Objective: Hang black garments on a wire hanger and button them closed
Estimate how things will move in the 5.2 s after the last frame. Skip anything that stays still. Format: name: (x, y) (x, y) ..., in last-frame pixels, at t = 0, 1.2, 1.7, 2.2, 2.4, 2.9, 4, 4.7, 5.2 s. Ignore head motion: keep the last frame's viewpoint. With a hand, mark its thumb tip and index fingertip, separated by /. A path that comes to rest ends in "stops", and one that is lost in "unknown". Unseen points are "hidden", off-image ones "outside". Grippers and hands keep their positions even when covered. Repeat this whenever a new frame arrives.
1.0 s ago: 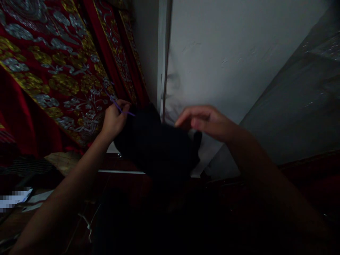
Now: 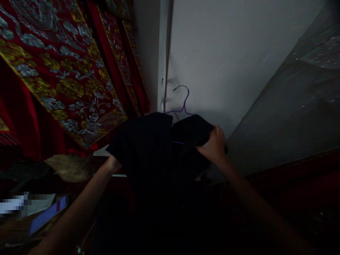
black short-sleeved garment: (162, 166) (145, 167) (150, 167) (163, 164) (161, 164) (156, 159) (161, 158) (162, 156) (159, 158)
purple wire hanger: (183, 119) (165, 113) stops
right hand: (193, 141)/(202, 124) (158, 167)/(155, 172) (165, 174)/(166, 183) (161, 178)/(161, 185) (162, 173)/(162, 179) (170, 124)/(169, 128) (165, 136)/(166, 141) (170, 133)/(171, 138) (170, 160)/(173, 165)

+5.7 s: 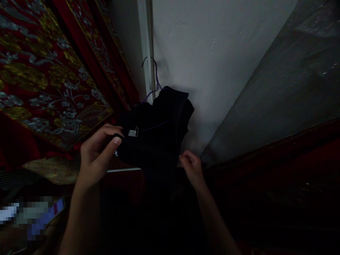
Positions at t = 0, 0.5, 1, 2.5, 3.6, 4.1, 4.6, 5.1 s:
black short-sleeved garment: (157, 156) (145, 162) (163, 166) (158, 162) (161, 159) (160, 160) (159, 161) (163, 154)
purple wire hanger: (156, 96) (156, 96) (156, 96) (156, 96) (156, 96) (163, 99) stops
left hand: (121, 137)/(121, 137) (73, 135)/(80, 136) (153, 152)/(155, 154) (141, 139)/(139, 141) unknown
right hand: (179, 157)/(183, 162) (177, 158)/(182, 164) (171, 152)/(167, 159) (173, 118)/(171, 110) (182, 122)/(184, 126) (179, 125)/(178, 129) (184, 126)/(183, 112) (194, 111)/(196, 100)

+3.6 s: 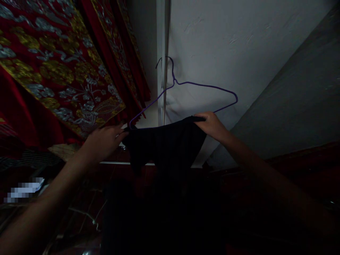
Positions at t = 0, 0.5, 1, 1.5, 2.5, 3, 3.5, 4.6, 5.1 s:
black short-sleeved garment: (167, 156) (166, 157) (165, 157) (169, 151) (178, 147) (171, 147) (173, 145) (139, 188) (153, 165)
purple wire hanger: (176, 96) (173, 97) (171, 97) (171, 96) (170, 95) (166, 97) (165, 94) (135, 139) (134, 119)
right hand: (192, 121)/(193, 126) (188, 124)/(186, 128) (193, 126)/(193, 111) (205, 111)/(208, 100) (211, 103)/(207, 109) (190, 98)/(187, 107) unknown

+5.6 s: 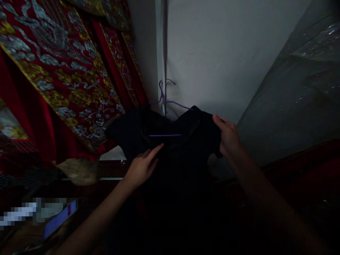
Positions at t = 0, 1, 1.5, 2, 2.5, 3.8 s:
black short-sleeved garment: (167, 166) (166, 161) (167, 158) (173, 165) (169, 164) (162, 155)
left hand: (157, 158)/(162, 143) (165, 168)/(166, 165) (166, 153)/(168, 151) (175, 175)/(178, 173) (171, 178)/(169, 172) (166, 157)/(164, 152)
right hand: (212, 114)/(209, 119) (172, 173)/(173, 167) (169, 179)/(167, 178) (173, 176)/(171, 179) (171, 176)/(173, 185) (168, 127)/(166, 131)

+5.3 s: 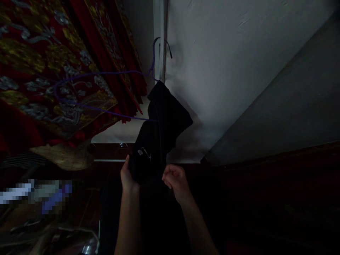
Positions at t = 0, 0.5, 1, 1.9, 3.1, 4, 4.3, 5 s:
black short-sleeved garment: (157, 145) (164, 168) (151, 178) (160, 188) (158, 154) (160, 158) (162, 159) (157, 155)
purple wire hanger: (135, 91) (135, 91) (135, 91) (135, 91) (135, 91) (164, 96) (165, 96) (160, 95)
left hand: (131, 155)/(135, 155) (137, 156)/(140, 155) (142, 162)/(145, 158) (150, 191)/(150, 191) (122, 137)/(125, 140) (119, 119)/(125, 101) (111, 127)/(114, 120) (102, 108)/(107, 95)
right hand: (164, 176)/(164, 181) (179, 168)/(177, 174) (152, 176)/(158, 160) (166, 160)/(175, 161) (179, 119)/(182, 123) (183, 121)/(194, 128) (182, 119)/(193, 126) (177, 121)/(185, 129)

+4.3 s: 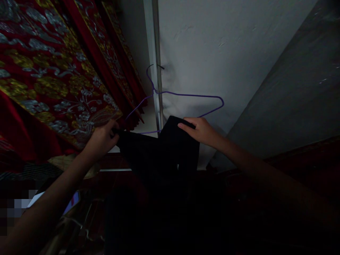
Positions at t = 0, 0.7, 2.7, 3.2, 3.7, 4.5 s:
black short-sleeved garment: (162, 163) (157, 159) (168, 148) (166, 144) (161, 154) (147, 184)
purple wire hanger: (162, 106) (157, 106) (153, 100) (154, 101) (126, 114) hidden
left hand: (117, 135)/(119, 129) (109, 120)/(113, 109) (140, 98)/(143, 104) (129, 108)/(129, 110) (126, 113)/(129, 109) unknown
right hand: (178, 125)/(189, 131) (174, 127)/(182, 134) unknown

